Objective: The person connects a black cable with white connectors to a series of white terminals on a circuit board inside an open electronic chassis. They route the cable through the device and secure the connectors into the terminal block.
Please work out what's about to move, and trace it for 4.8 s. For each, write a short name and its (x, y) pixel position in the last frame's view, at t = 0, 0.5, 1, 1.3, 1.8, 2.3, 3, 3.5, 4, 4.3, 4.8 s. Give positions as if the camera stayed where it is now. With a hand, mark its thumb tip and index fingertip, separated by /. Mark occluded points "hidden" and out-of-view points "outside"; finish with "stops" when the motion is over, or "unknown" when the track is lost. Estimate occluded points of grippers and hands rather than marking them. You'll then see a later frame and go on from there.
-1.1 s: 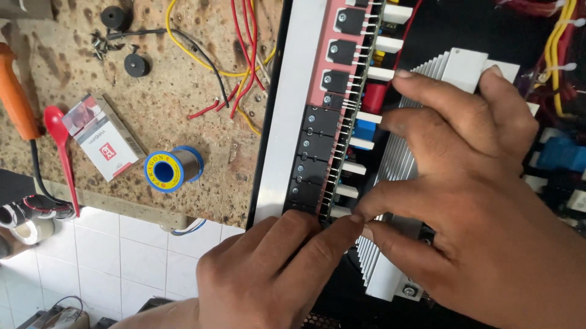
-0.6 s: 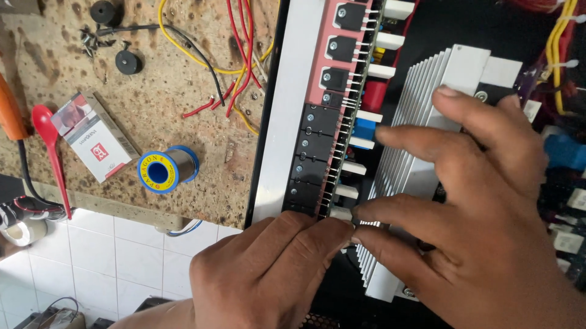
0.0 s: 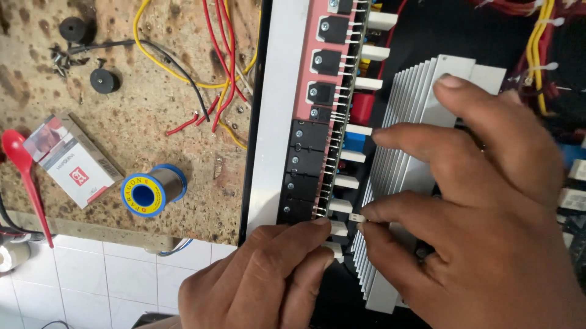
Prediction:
black cable with white connector: (357, 218) (358, 224) (359, 229) (359, 232) (360, 230) (360, 235) (367, 235) (372, 234) (365, 237) stops
left hand: (322, 241)/(321, 223) (321, 237)/(318, 221) (318, 235)/(318, 218) (324, 241)/(321, 218) (325, 234)/(322, 216) (328, 233)/(325, 219) (333, 228)/(333, 217) (338, 231)/(334, 219) stops
right hand: (358, 215)/(377, 224) (342, 215)/(363, 214) (342, 204)/(363, 210) (348, 198)/(368, 210) (358, 191)/(377, 215) (357, 199)/(371, 217) (369, 187)/(386, 214) (368, 191)/(379, 221) (362, 199)/(378, 211) (363, 191)/(377, 216) (360, 202)/(381, 214)

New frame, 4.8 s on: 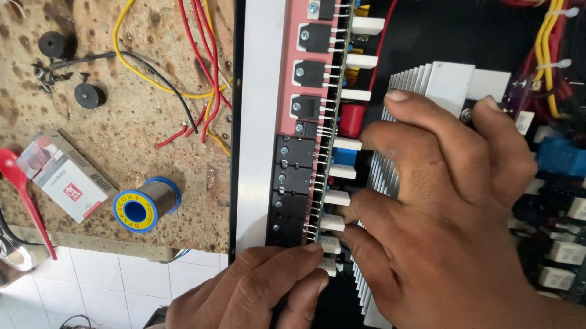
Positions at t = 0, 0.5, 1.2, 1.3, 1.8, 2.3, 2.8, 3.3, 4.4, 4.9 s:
black cable with white connector: (340, 264) (346, 269) (337, 270) (340, 273) (351, 282) (347, 281) stops
left hand: (317, 260)/(311, 246) (322, 260)/(316, 248) (314, 262)/(312, 247) (317, 269)/(313, 250) (308, 276)/(301, 254) (307, 273)/(307, 255) (302, 280)/(300, 256) (292, 278)/(293, 264) (306, 284)/(308, 268) (299, 284)/(292, 262)
right hand: (340, 226)/(364, 235) (350, 216)/(359, 218) (342, 216)/(350, 240) (351, 214)/(355, 244) (354, 229)/(358, 244) (346, 226)/(347, 242) (369, 215)/(348, 212) (320, 226)/(342, 229) (325, 209)/(337, 236) (364, 236)/(351, 234)

